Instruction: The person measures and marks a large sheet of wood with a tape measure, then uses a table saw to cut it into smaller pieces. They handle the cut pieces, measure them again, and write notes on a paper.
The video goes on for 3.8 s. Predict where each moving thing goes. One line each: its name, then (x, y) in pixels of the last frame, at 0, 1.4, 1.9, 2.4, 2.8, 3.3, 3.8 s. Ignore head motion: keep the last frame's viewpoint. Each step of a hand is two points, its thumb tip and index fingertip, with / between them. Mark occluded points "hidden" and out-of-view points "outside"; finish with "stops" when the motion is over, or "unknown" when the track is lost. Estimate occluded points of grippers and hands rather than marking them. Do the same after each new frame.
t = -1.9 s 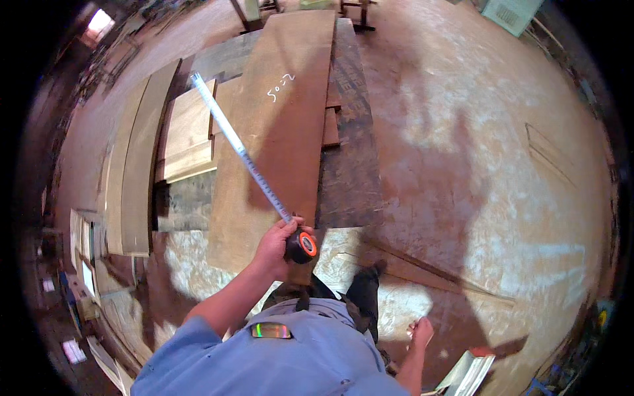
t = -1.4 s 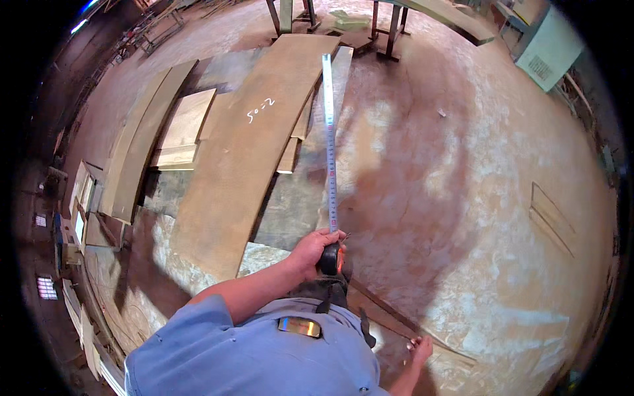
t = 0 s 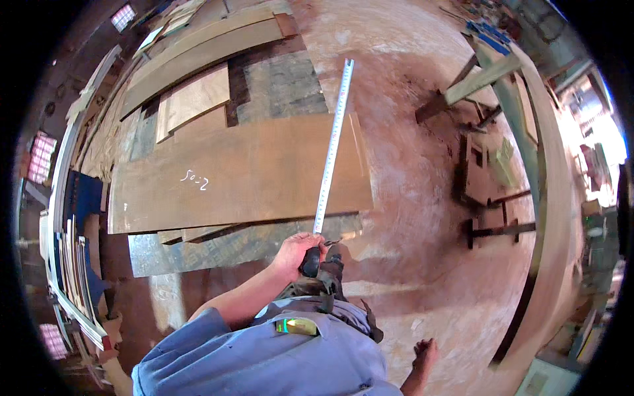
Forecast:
orange and black tape measure: (311, 261) (355, 130) (297, 90) (284, 71) (286, 65) stops
small white chalk piece: hidden (446, 116) (420, 95) (368, 48) (344, 38) (291, 32) (271, 42)
left hand: (318, 235)/(322, 240) (343, 113)/(348, 117) (285, 77)/(287, 82) (272, 62)/(273, 68) stops
right hand: (432, 339)/(428, 342) (446, 117)/(443, 116) (420, 94)/(418, 96) (367, 47)/(367, 49) (343, 37)/(342, 40) (293, 31)/(289, 31) (274, 41)/(270, 40)

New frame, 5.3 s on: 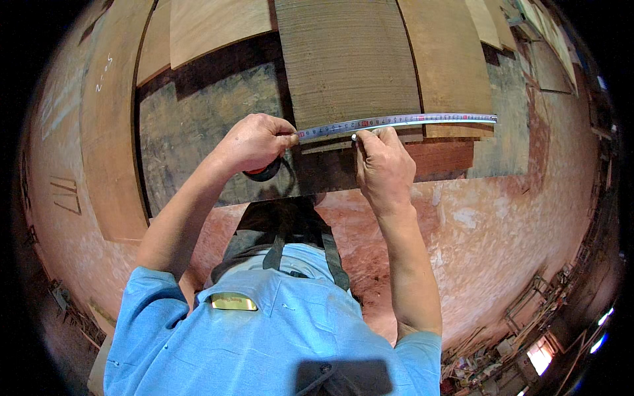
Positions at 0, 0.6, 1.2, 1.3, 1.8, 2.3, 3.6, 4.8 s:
orange and black tape measure: (263, 169) (260, 168) (262, 231) (257, 237) (219, 263) (135, 282) (76, 211) (54, 134)
small white chalk piece: (355, 138) (353, 141) (355, 222) (348, 222) (280, 239) (144, 268) hidden (44, 131)
left hand: (291, 139)/(287, 141) (292, 137)/(287, 141) (282, 200)/(286, 207) (272, 215)/(279, 222) (223, 239)/(238, 238) (122, 268)/(126, 265) (81, 216)/(85, 212) (45, 133)/(45, 122)
right hand: (362, 145)/(362, 138) (363, 148)/(362, 145) (358, 225)/(359, 220) (350, 226)/(350, 218) (283, 243)/(282, 235) (149, 275)/(147, 272) (73, 209)/(76, 202) (53, 122)/(59, 125)

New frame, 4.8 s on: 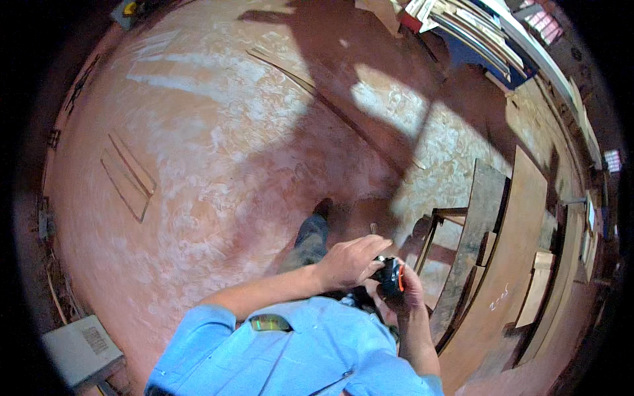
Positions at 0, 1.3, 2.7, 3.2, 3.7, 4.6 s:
orange and black tape measure: (391, 277) hidden (522, 217) (538, 201) (542, 224) (538, 229)
left hand: (383, 265)/(389, 240) (472, 124)/(467, 125) (523, 153)/(518, 158) (543, 168)/(537, 171) (550, 179)/(543, 181) (565, 201)/(561, 201)
right hand: (406, 261)/(387, 258) (521, 180)/(511, 176) (511, 227)/(506, 233) (530, 210)/(525, 216) (535, 228)/(530, 233) (532, 242)/(526, 248)

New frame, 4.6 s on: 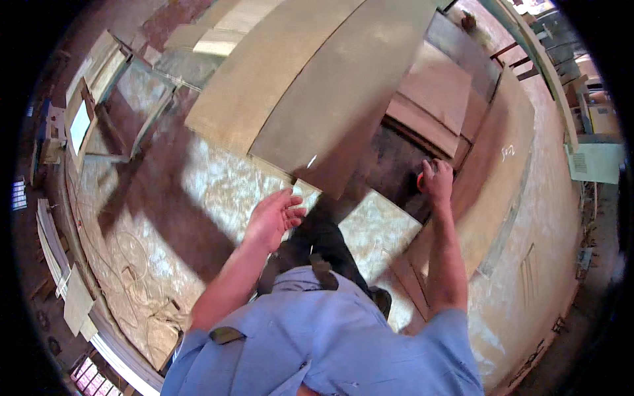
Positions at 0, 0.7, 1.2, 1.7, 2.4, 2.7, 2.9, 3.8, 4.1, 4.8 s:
long dark brown wooden board: (342, 89) (358, 61) (352, 73) (348, 98) (276, 141) (112, 236) (135, 387) outside outside outside
left hand: (285, 193)/(291, 192) (302, 188)/(308, 188) (309, 194)/(312, 191) (277, 247)/(279, 234) (269, 303)/(267, 306) (194, 376)/(167, 358) outside/(186, 385) outside outside outside
right hand: (423, 162)/(433, 160) (367, 121)/(358, 125) (370, 118)/(357, 124) (382, 124)/(359, 123) (357, 132)/(347, 107) (193, 325)/(167, 276) (185, 387)/(163, 371) (136, 311)/(145, 303) (146, 350)/(149, 345) outside

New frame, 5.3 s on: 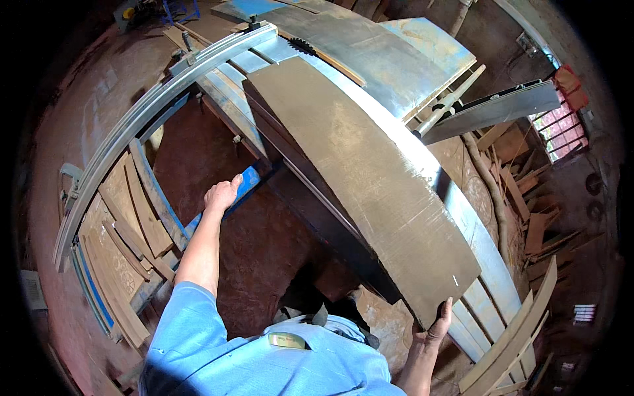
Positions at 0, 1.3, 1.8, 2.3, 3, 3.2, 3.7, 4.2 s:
long dark brown wooden board: (371, 176) (384, 159) (384, 146) (386, 144) (370, 139) (380, 137) stops
metal sliding saw table with fence and blue frame: (285, 134) (296, 170) (310, 174) (322, 182) stops
left hand: (240, 175)/(229, 190) (249, 219)/(227, 203) (256, 221)/(236, 199) (354, 157)/(339, 120) unknown
right hand: (452, 298)/(441, 285) (435, 267)/(426, 254) (436, 258)/(428, 246) (434, 254)/(431, 258) (454, 228)/(451, 234) (454, 226)/(453, 234) (457, 226)/(452, 229) (456, 230)/(451, 229)

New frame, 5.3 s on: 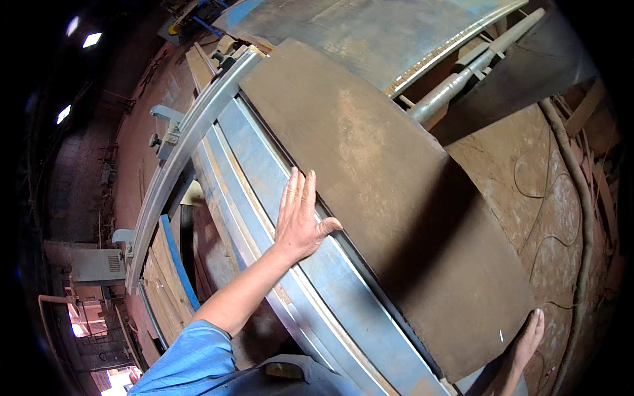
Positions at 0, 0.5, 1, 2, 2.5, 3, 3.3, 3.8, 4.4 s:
long dark brown wooden board: (391, 193) (416, 288) (422, 297) (450, 323) (449, 316) (411, 283) (409, 260) (405, 246) (419, 256)
left hand: (341, 228)/(306, 171) (309, 256)/(283, 206) (310, 253)/(284, 206) unknown
right hand: (538, 307)/(533, 302) (531, 334)/(515, 334) (529, 338)/(511, 340) (542, 337)/(518, 333) (534, 332)/(514, 335) (529, 331)/(525, 320) (536, 344)/(538, 335) (532, 343)/(529, 333) (421, 372)/(438, 357)

